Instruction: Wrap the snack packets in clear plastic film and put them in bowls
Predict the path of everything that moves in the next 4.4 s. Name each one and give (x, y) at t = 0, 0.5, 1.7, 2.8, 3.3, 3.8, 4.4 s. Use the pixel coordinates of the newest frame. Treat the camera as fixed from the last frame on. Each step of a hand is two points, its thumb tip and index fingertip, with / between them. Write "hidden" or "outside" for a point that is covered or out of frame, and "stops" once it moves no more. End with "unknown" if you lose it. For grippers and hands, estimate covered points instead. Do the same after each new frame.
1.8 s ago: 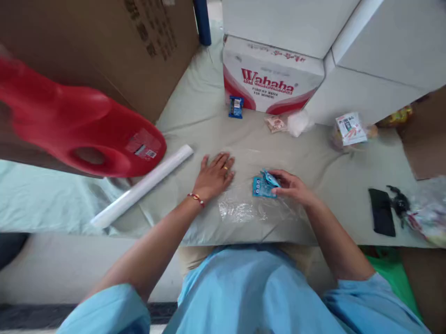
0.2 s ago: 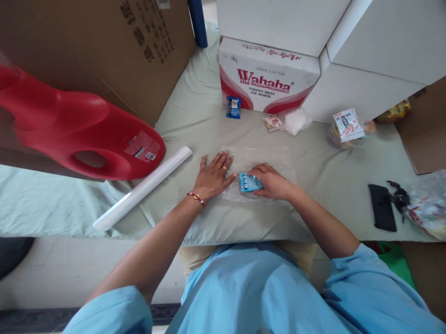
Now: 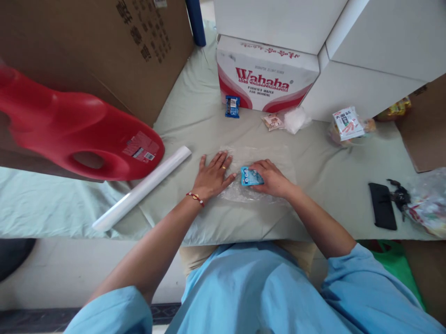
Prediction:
left hand: (235, 174)/(233, 156) (229, 192)/(233, 188) (230, 194)/(225, 195) (236, 177)/(243, 172) (245, 178)/(254, 173) (244, 180)/(250, 177) (224, 144)/(225, 146)
right hand: (252, 187)/(246, 171) (266, 207)/(267, 192) (286, 201)/(277, 204) (281, 168)/(278, 168) (255, 157)/(254, 150) (256, 174)/(249, 172) (253, 186)/(239, 183)

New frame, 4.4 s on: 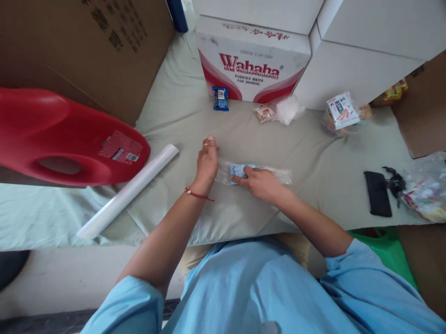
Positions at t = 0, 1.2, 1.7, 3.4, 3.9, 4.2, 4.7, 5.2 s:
light blue snack packets: (241, 173) (239, 174) (234, 175) (394, 110) hidden hidden hidden hidden
clear plastic film sheet: (251, 173) (254, 174) (236, 175) (392, 110) hidden hidden hidden hidden
clear bowl with white snack packet: (341, 115) (341, 115) (341, 115) (341, 115) (341, 115) (341, 115) (338, 119) (357, 126)
left hand: (213, 140)/(215, 141) (248, 196)/(250, 177) (245, 199)/(249, 189) (214, 208)/(216, 205) (216, 209)/(219, 205) stops
right hand: (247, 183)/(232, 179) (270, 174)/(274, 167) (236, 162)/(236, 163) (408, 98)/(394, 97) unknown

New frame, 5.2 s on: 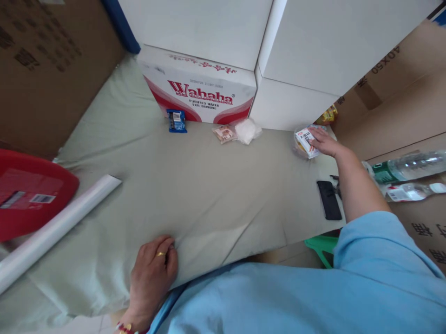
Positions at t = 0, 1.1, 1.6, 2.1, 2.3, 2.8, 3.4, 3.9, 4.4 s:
clear bowl with white snack packet: (306, 144) (328, 133) (328, 126) (327, 120) (327, 122) (327, 121) (322, 142) (315, 141) (316, 145)
right hand: (310, 140)/(307, 131) (327, 143)/(328, 132) unknown

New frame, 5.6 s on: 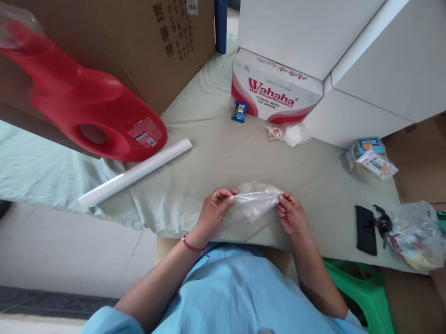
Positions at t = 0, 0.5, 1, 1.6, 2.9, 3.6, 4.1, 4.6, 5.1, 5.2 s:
clear plastic film sheet: (256, 199) (249, 198) (258, 195) (254, 186) (254, 188) (262, 181) (259, 175) (250, 183) (262, 183) (261, 184)
left hand: (235, 198)/(231, 199) (227, 210)/(233, 210) (250, 205)/(244, 190) (219, 197)/(215, 202) (210, 182)/(204, 185) (257, 175)/(253, 162) (231, 164)/(229, 169) (243, 185)/(247, 173) (235, 184)/(226, 187) (231, 185)/(232, 183)
right hand: (279, 197)/(282, 197) (262, 208)/(266, 196) (266, 198)/(258, 199) (284, 196)/(282, 197) (284, 193)/(285, 190) (280, 200)/(279, 197) (286, 192)/(286, 187) (273, 186)/(272, 177) (302, 219)/(296, 224) (311, 218)/(304, 222)

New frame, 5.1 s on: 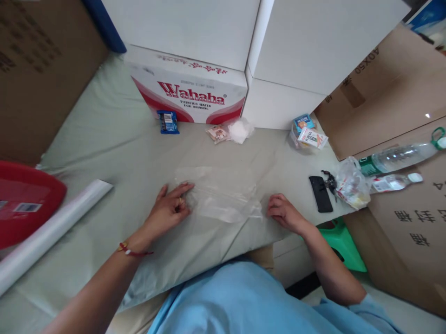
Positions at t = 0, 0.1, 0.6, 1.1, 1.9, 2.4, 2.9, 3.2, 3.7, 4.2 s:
clear plastic film sheet: (222, 193) (221, 195) (211, 199) (213, 199) (210, 210) (211, 208) stops
pink and white snack packet: (217, 135) (217, 135) (217, 135) (217, 135) (217, 135) (217, 135) (216, 134) (212, 131) (208, 184) (241, 169)
left hand: (189, 208)/(181, 215) (186, 211)/(187, 208) (166, 230)/(186, 212) (194, 195)/(202, 194) (203, 207)/(204, 193) (201, 209)/(203, 189) (194, 204)/(188, 183) stops
right hand: (269, 212)/(265, 219) (276, 208)/(271, 214) (212, 200)/(202, 188) (193, 235)/(181, 233) (241, 203)/(242, 189) (238, 220)/(229, 207) (233, 152)/(224, 142) (223, 134)/(218, 135) (214, 177)/(221, 175) (237, 172)/(238, 167)

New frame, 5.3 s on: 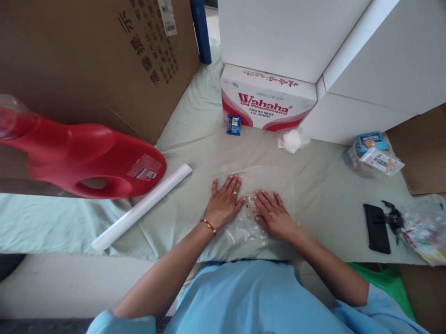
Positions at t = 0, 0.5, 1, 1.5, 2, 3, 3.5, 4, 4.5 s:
clear plastic film sheet: (255, 206) (257, 207) (256, 208) (260, 213) (256, 210) (255, 207) (252, 202) (247, 202) (245, 205)
dark blue snack packet: (234, 124) (234, 124) (236, 140) (256, 203) (257, 204) (258, 203) (258, 203) (255, 202) (256, 205)
left hand: (244, 198)/(242, 180) (243, 198)/(241, 180) (243, 198)/(242, 180) (244, 198)/(242, 180) (244, 198)/(241, 180) (223, 242)/(226, 239) (228, 191)/(222, 196) (225, 190)/(221, 195) (223, 195)/(224, 188)
right hand: (258, 217)/(251, 200) (251, 147)/(252, 146) (237, 137)/(238, 140) (255, 196)/(252, 192) (256, 213)/(253, 196) (280, 243)/(274, 239) (281, 195)/(279, 197) (259, 197)/(257, 192) (261, 199)/(259, 203)

